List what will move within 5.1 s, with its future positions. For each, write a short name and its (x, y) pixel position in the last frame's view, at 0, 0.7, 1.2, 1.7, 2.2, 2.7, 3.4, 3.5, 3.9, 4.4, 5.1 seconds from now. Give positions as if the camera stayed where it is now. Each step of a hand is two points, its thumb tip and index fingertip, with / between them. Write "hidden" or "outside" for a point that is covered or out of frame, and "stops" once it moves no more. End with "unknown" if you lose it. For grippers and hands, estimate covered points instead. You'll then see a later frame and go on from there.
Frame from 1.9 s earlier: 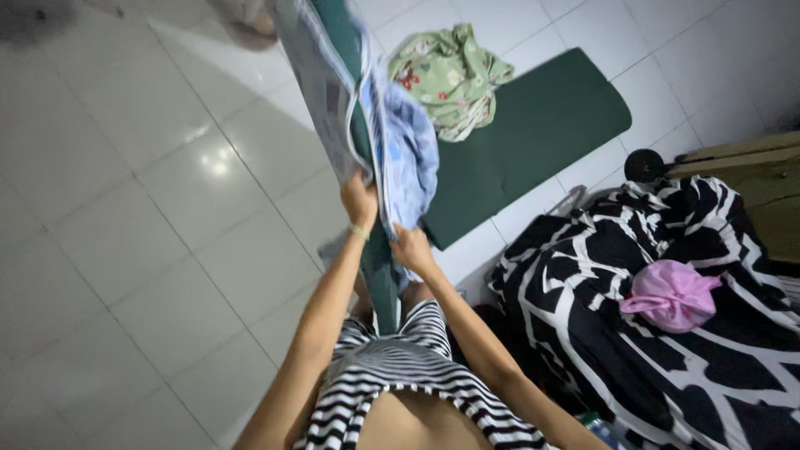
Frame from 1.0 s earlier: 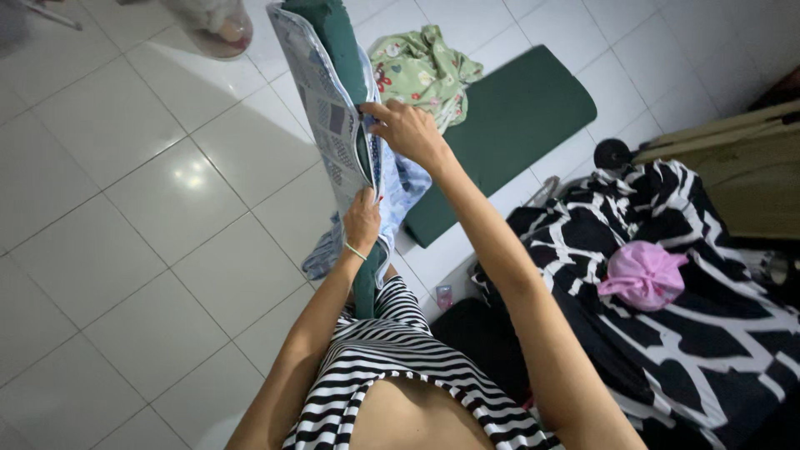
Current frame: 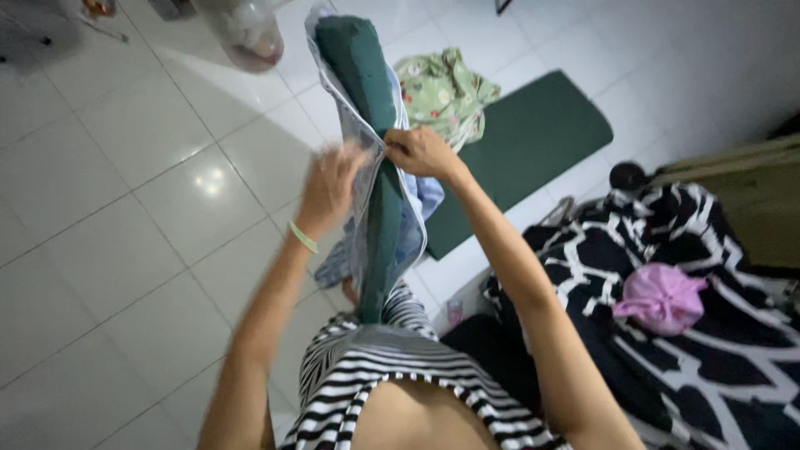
dark green foam pad: (379, 135) (379, 139) (381, 138) (380, 149) (376, 162) (388, 135) (372, 182) (372, 181) (376, 183) (355, 187) (354, 188)
blue patterned zippered cover: (369, 169) (374, 164) (391, 176) (401, 156) (396, 166) (397, 164) (364, 203) (357, 206) (357, 209) (381, 185) (380, 197)
left hand: (351, 178)/(366, 153) (392, 100)/(395, 110) (382, 103)/(396, 91) (366, 154)/(362, 144) (369, 180)/(355, 174) (392, 166)/(381, 167) (383, 232)/(375, 227) (384, 235)/(375, 229) (382, 240)/(374, 235) (354, 214)/(372, 197) (352, 172)/(358, 179)
right hand: (387, 149)/(391, 147) (388, 148)/(394, 148) (387, 143)/(394, 146) (398, 198)/(406, 176) (395, 222)/(397, 217) (386, 222)/(384, 220) (389, 227)/(393, 214) (377, 211)/(377, 193) (377, 212)/(381, 204) (363, 214)/(367, 208) (361, 248)/(364, 242)

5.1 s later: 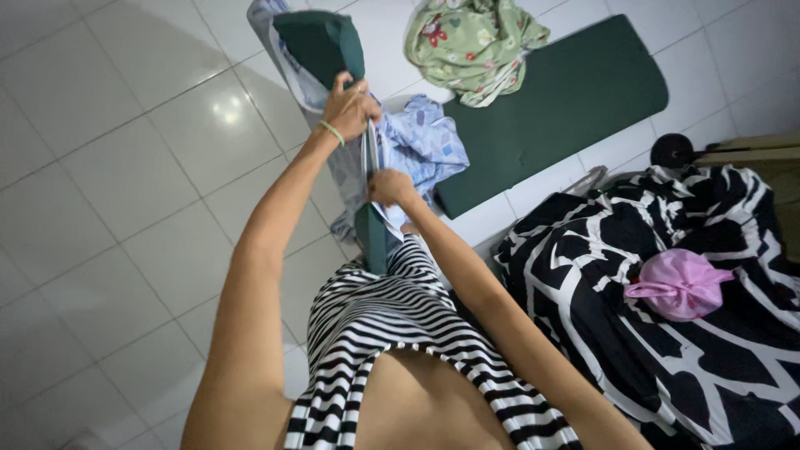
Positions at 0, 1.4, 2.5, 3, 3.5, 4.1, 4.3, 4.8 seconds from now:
dark green foam pad: (368, 135) (425, 87) (393, 102) (399, 121) (399, 122) (348, 81) (307, 52) (335, 145)
blue patterned zippered cover: (394, 148) (432, 114) (421, 104) (412, 131) (413, 154) (398, 115) (361, 60) (361, 108)
left hand: (366, 117)/(372, 126) (418, 168)/(406, 161) (402, 145)/(396, 126) (406, 163)/(379, 122) (408, 173)/(388, 145) (374, 108)/(343, 85) (348, 70)/(310, 54) (406, 151)/(398, 150)
right hand: (369, 199)/(373, 194) (433, 178)/(450, 152) (418, 187)/(417, 183) (406, 195)/(403, 190) (393, 124)/(404, 77) (400, 207)/(414, 172) (438, 128)/(431, 105) (405, 181)/(402, 137)

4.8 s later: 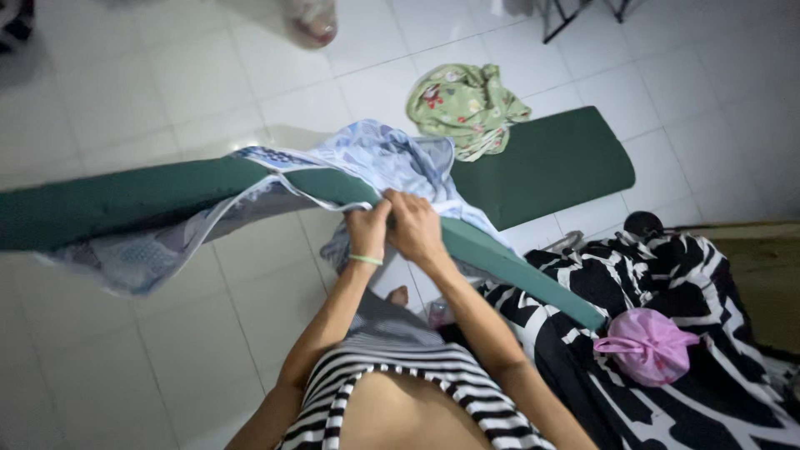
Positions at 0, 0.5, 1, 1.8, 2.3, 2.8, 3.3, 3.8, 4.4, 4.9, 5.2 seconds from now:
dark green foam pad: (331, 188) (327, 250) (313, 283) (264, 197) (300, 162) (398, 134) (418, 147) (408, 172) (408, 172) (408, 172) (378, 146)
blue patterned zippered cover: (356, 160) (287, 268) (327, 251) (227, 155) (296, 134) (365, 184) (388, 183) (387, 203) (387, 203) (387, 203) (352, 177)
left hand: (391, 200)/(385, 199) (238, 237)/(278, 198) (231, 297)/(233, 269) (325, 228)/(320, 226) (356, 200)/(355, 201) (432, 165)/(432, 168) (444, 173)/(444, 175) (440, 259)/(437, 223) (387, 380)/(355, 340) (349, 178)/(315, 171) (400, 193)/(372, 174)
right hand: (388, 223)/(388, 184) (423, 274)/(403, 262) (395, 293)/(381, 254) (349, 267)/(348, 246) (372, 261)/(375, 252) (439, 255)/(442, 250) (448, 219)/(452, 185) (608, 287)/(575, 287) outside/(783, 335) (455, 143)/(448, 120) (392, 181)/(385, 158)

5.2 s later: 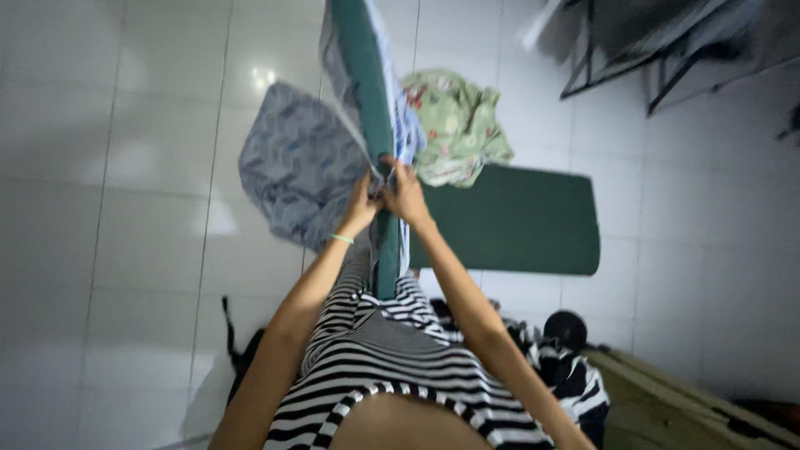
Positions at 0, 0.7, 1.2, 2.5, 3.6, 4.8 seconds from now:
dark green foam pad: (380, 148) (404, 145) (412, 147) (11, 173) outside (63, 53)
blue patterned zippered cover: (344, 162) (342, 172) (369, 162) (217, 126) outside (157, 73)
left hand: (391, 200)/(372, 166) (387, 159)/(417, 152) (415, 162)/(415, 166) (200, 171)/(213, 189) outside (191, 142)/(172, 126)
right hand: (385, 187)/(387, 159) (396, 192)/(400, 187) (403, 192)/(411, 187) (269, 254)/(277, 251) outside (123, 94)/(137, 100)

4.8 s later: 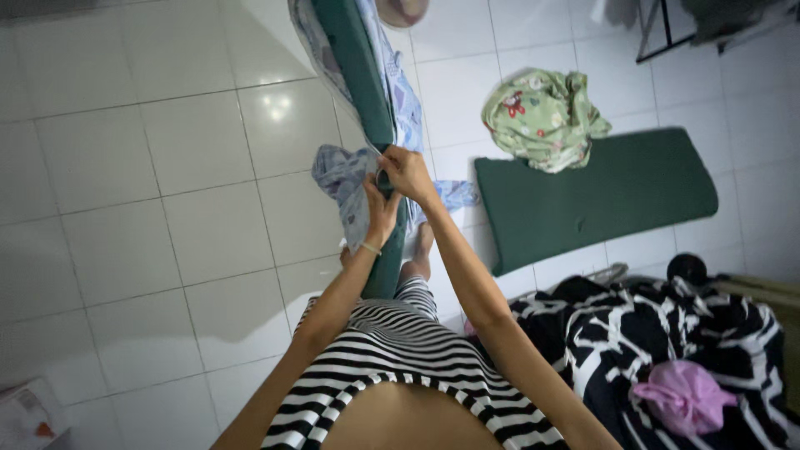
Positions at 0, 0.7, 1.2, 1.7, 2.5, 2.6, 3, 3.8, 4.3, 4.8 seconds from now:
dark green foam pad: (379, 138) (374, 153) (374, 176) (375, 170) (381, 172) (373, 160) (365, 145) (374, 149) (346, 172) (382, 153)
blue patterned zippered cover: (394, 138) (402, 148) (409, 163) (382, 187) (391, 178) (395, 173) (398, 168) (403, 174) (392, 155) (408, 173)
left hand: (401, 185)/(381, 175) (384, 186)/(377, 177) (390, 213)/(381, 205) (388, 207)/(378, 200) (374, 211)/(374, 196) (375, 197)/(389, 182) (383, 169)/(383, 176) (389, 171)/(394, 168) (369, 218)/(358, 206) (381, 192)/(376, 182)
right hand: (381, 158)/(386, 161) (405, 208)/(409, 198) (385, 256)/(388, 248) (391, 203)/(397, 189) (387, 197)/(388, 195) (384, 203)/(386, 199) (380, 202)/(384, 199) (378, 226)/(389, 208) (383, 227)/(388, 214) (365, 235)/(372, 238)

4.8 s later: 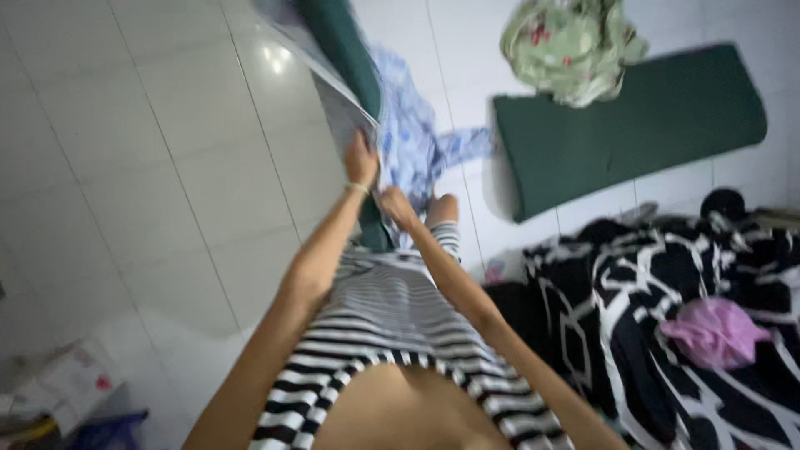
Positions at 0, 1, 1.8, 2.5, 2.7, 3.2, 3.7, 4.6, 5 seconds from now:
dark green foam pad: (370, 106) (380, 114) (372, 119) (376, 130) (379, 127) (395, 129) (400, 118) (409, 128) (414, 133)
blue patterned zippered cover: (400, 125) (359, 128) (356, 143) (368, 146) (358, 143) (367, 100) (414, 131) (390, 148) (393, 150)
left hand: (375, 149)/(368, 139) (377, 159)/(373, 155) (384, 119)/(383, 124) (363, 144)/(361, 120) (366, 176)/(358, 165) (382, 110)/(380, 105) (404, 144)/(404, 138) (410, 183)/(407, 178) (412, 194)/(407, 186)
right hand: (363, 196)/(370, 198) (380, 148)/(386, 139) (380, 153)/(386, 154) (384, 165)/(385, 165) (385, 163)/(387, 162) (413, 163)/(419, 155) (406, 201)/(410, 195) (410, 168)/(414, 152) (414, 168)/(417, 163)

